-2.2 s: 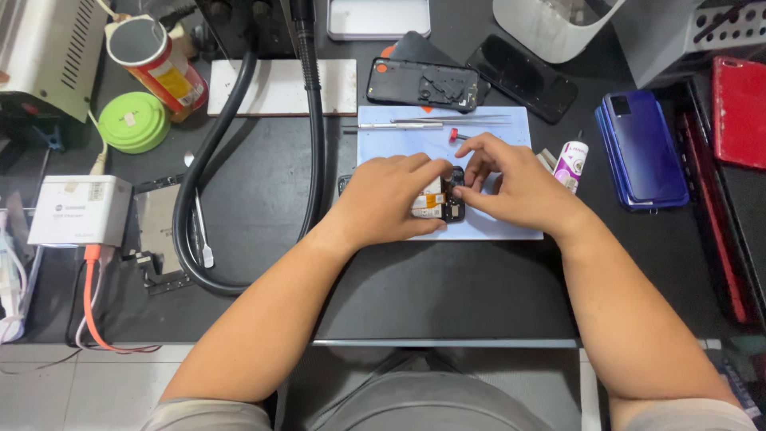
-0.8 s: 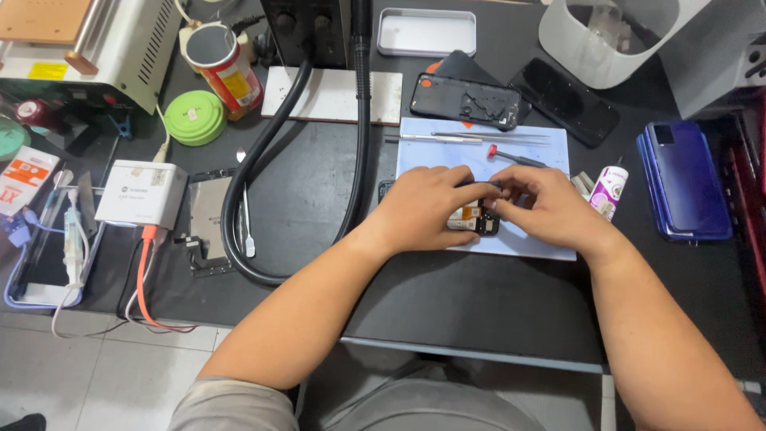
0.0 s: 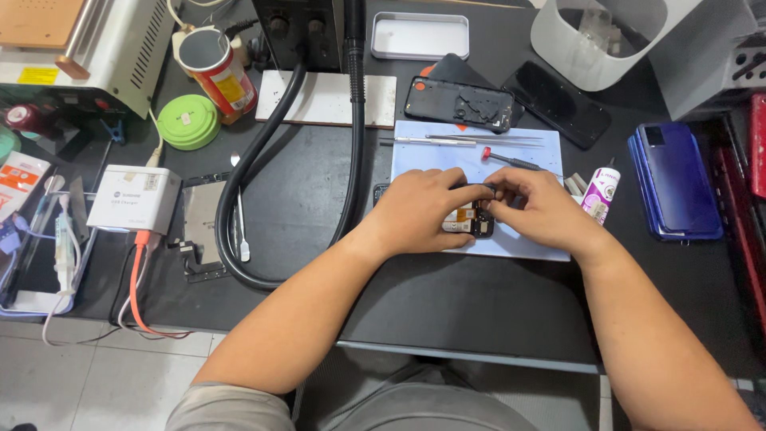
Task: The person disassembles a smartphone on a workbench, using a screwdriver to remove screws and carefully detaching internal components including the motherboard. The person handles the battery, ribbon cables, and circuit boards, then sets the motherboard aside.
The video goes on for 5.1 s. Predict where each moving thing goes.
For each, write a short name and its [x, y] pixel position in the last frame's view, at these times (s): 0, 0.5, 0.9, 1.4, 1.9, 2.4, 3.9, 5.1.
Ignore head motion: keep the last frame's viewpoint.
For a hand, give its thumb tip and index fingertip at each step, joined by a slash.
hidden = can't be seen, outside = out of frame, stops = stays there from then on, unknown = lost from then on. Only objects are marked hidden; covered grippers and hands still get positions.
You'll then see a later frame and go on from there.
opened smartphone with exposed battery and circuit boards: [436, 210] [436, 208] [437, 209] [436, 210] [438, 210] [433, 209] [449, 222] [439, 211]
left hand: [467, 243]/[486, 196] [467, 241]/[488, 198] [469, 241]/[485, 177] [469, 243]/[481, 177] [468, 243]/[480, 175] [470, 241]/[475, 180] outside [458, 252]/[463, 179]
right hand: [486, 207]/[481, 196] [486, 207]/[481, 198] [486, 209]/[482, 197] [486, 210]/[481, 194] [487, 211]/[483, 192] [528, 263]/[527, 271] [330, 352]/[313, 395] [506, 175]/[518, 184]

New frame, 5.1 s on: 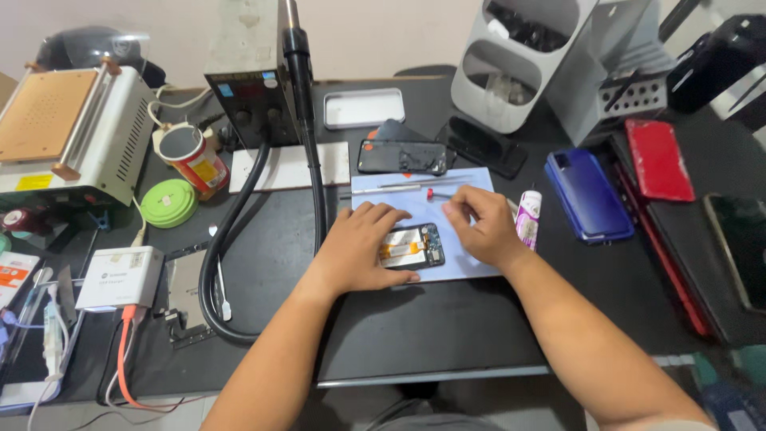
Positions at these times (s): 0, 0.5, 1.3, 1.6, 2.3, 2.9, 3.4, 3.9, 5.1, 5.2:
left hand: [414, 281]/[407, 217] [415, 271]/[411, 216] [414, 273]/[410, 234] [412, 271]/[418, 235] [413, 272]/[421, 240] [414, 271]/[419, 239] [413, 275]/[420, 242] [415, 272]/[419, 242] [418, 276]/[421, 239] [422, 273]/[422, 235]
right hand: [444, 208]/[457, 213] [431, 229]/[439, 218] [436, 246]/[434, 222] [438, 241]/[432, 230] [435, 237]/[432, 228] [440, 236]/[432, 233] stops

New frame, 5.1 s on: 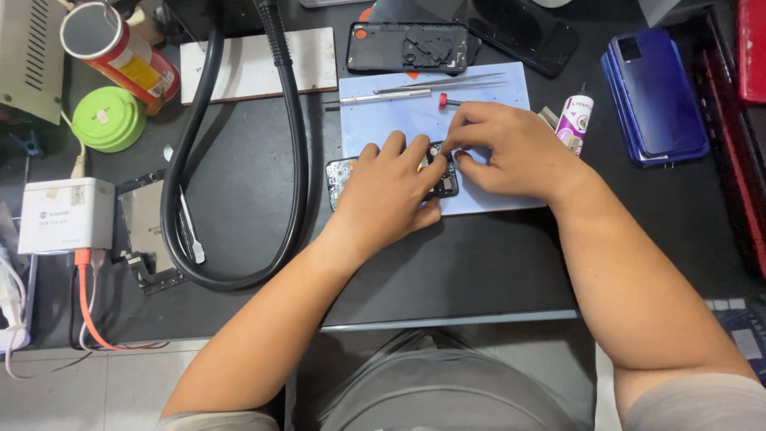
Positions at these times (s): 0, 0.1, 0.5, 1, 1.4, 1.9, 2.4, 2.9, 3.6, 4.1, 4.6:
left hand: [430, 207]/[436, 161] [436, 204]/[438, 157] [432, 207]/[422, 151] [431, 207]/[420, 151] [433, 207]/[420, 151] [430, 205]/[419, 153] [432, 206]/[419, 154] [432, 204]/[434, 156] [433, 203]/[435, 162] stops
right hand: [462, 159]/[452, 151] [464, 160]/[452, 152] [467, 162]/[448, 156] [464, 171]/[447, 163] [460, 172]/[447, 162] [458, 183]/[446, 167] [463, 174]/[444, 165] [471, 141]/[457, 129] [467, 141]/[454, 130] [459, 140]/[452, 129] [456, 142]/[445, 128]

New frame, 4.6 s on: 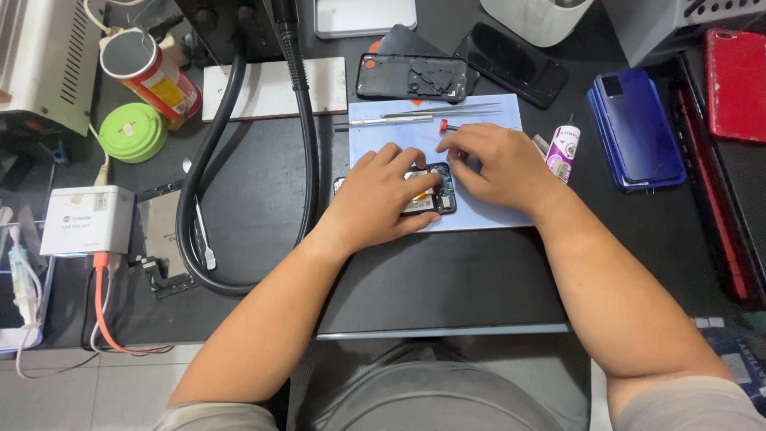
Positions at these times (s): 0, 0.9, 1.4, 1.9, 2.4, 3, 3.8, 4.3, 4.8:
opened smartphone with exposed battery and circuit boards: [397, 193] [395, 194] [396, 192] [397, 190] [405, 192] [407, 120] [422, 175] [433, 188] [439, 191]
left hand: [436, 220]/[437, 183] [435, 223]/[432, 180] [435, 215]/[428, 182] [398, 223]/[398, 150] [410, 222]/[411, 154] [413, 159]/[378, 103] [427, 187]/[421, 132] [432, 192]/[436, 144] [440, 212]/[442, 145]
right hand: [454, 161]/[444, 148] [446, 175]/[441, 156] [438, 176]/[435, 155] [434, 218]/[422, 161] [425, 223]/[413, 160] [411, 170]/[438, 114] [435, 167]/[453, 99] [438, 164]/[430, 147] [432, 172]/[431, 156]

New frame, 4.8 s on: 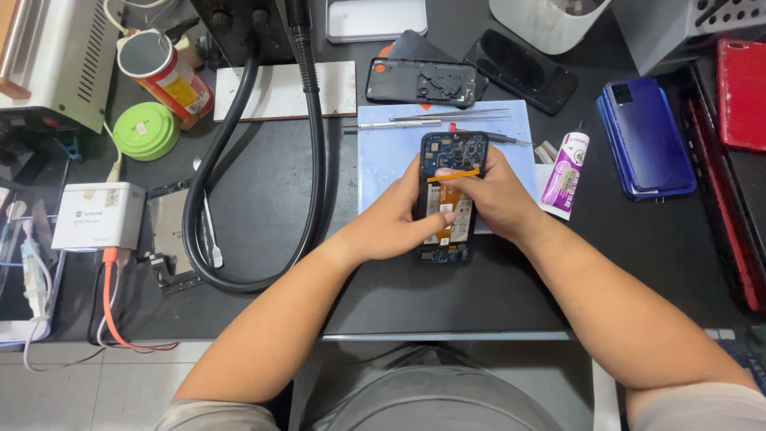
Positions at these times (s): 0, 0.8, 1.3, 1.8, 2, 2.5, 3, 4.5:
opened smartphone with exposed battery and circuit boards: [449, 198] [437, 187] stops
left hand: [450, 218]/[453, 152] [422, 165]/[435, 142] [425, 166]/[437, 144] [425, 167]/[437, 143] [427, 168]/[438, 143] [425, 168]/[437, 144] [427, 170]/[440, 144] [432, 171]/[441, 150]
right hand: [443, 178]/[441, 162] [460, 165]/[442, 130] [458, 166]/[441, 139] stops

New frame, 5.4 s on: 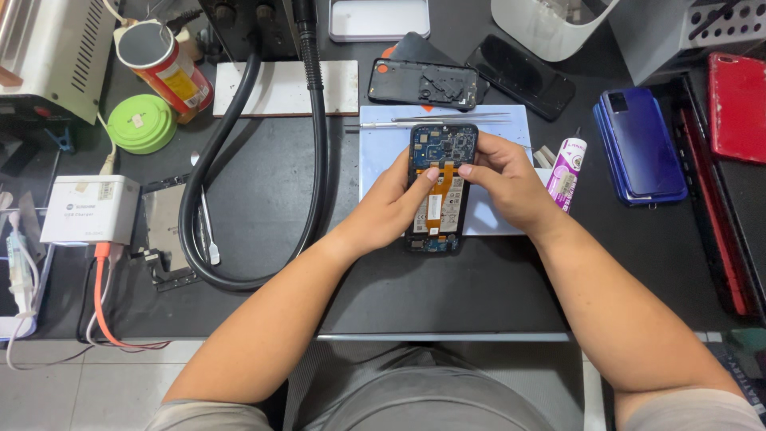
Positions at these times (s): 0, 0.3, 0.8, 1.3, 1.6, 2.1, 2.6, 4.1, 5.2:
opened smartphone with exposed battery and circuit boards: [439, 189] [439, 189] [438, 189] [436, 186] [425, 175] [433, 169] [429, 180] stops
left hand: [436, 172]/[445, 147] [435, 171]/[443, 147] [434, 171]/[443, 148] [430, 169]/[436, 145] [421, 165]/[425, 141] [425, 171]/[425, 135] [416, 167]/[389, 96] [405, 163]/[403, 117] [405, 163]/[404, 110]
right hand: [461, 170]/[445, 145] [461, 170]/[444, 146] [462, 165]/[443, 149] [458, 172]/[441, 142] [452, 175]/[438, 146] [461, 172]/[408, 173] [457, 172]/[410, 156] [423, 200]/[411, 163] [428, 195]/[413, 161]

